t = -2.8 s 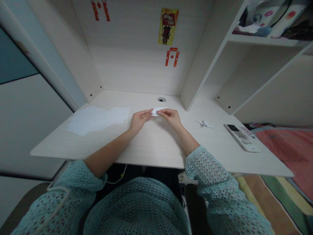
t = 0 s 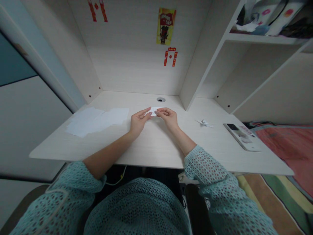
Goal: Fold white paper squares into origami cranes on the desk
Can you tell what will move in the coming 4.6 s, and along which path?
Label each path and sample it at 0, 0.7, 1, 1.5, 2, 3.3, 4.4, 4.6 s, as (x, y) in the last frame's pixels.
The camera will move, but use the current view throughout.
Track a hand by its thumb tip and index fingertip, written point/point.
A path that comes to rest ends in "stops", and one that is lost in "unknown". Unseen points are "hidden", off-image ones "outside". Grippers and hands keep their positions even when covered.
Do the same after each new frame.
left hand: (152, 113)/(150, 107) (152, 114)/(150, 106) (153, 114)/(152, 110) (153, 115)/(151, 111) (154, 116)/(152, 111) (151, 113)/(149, 116) (152, 116)/(151, 110) (152, 115)/(152, 111)
right hand: (157, 112)/(158, 112) (158, 111)/(165, 113) (157, 113)/(163, 113) (155, 115)/(160, 113) (157, 113)/(165, 115) (153, 116)/(153, 113) stops

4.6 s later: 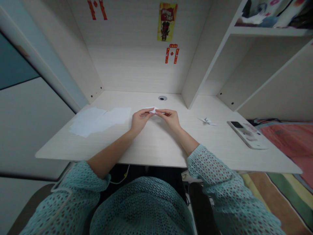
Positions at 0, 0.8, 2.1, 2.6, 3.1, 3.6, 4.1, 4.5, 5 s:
left hand: (154, 114)/(154, 110) (154, 113)/(153, 111) (152, 111)/(151, 110) (151, 111)/(151, 110) (151, 110)/(151, 109) (151, 110)/(150, 109) (151, 110)/(150, 109) (152, 111)/(146, 111) (151, 111)/(144, 114)

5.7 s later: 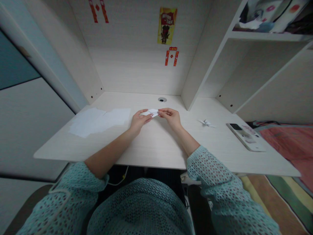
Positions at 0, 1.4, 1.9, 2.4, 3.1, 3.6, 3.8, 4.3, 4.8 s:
left hand: (152, 115)/(147, 111) (153, 115)/(149, 111) (153, 115)/(149, 111) (152, 114)/(149, 111) (154, 116)/(150, 112) (153, 115)/(149, 110) (151, 112)/(150, 110) (152, 116)/(153, 112) (153, 115)/(153, 114)
right hand: (159, 112)/(159, 111) (157, 115)/(156, 116) (159, 113)/(158, 115) (161, 110)/(158, 114) (156, 116)/(155, 117) (156, 114)/(156, 118) (157, 114)/(156, 116) (156, 115)/(155, 112) (157, 116)/(156, 115)

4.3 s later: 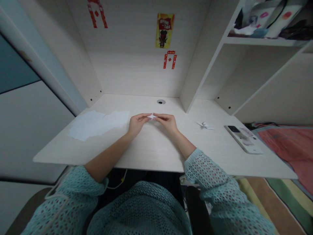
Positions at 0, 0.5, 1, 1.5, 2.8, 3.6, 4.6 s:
left hand: (151, 119)/(151, 115) (152, 118)/(152, 117) (151, 117)/(151, 116) (150, 117)/(150, 115) (149, 116)/(148, 113) (148, 115)/(140, 115) (147, 113)/(137, 117)

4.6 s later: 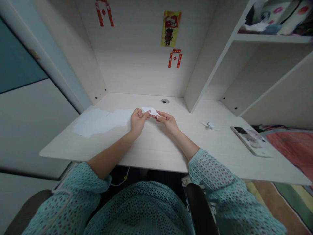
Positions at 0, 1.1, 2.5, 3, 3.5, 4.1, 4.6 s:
partly folded white origami paper: (152, 112) (152, 113) (156, 115) stops
left hand: (151, 112)/(141, 115) (151, 114)/(143, 113) (154, 116)/(154, 114) stops

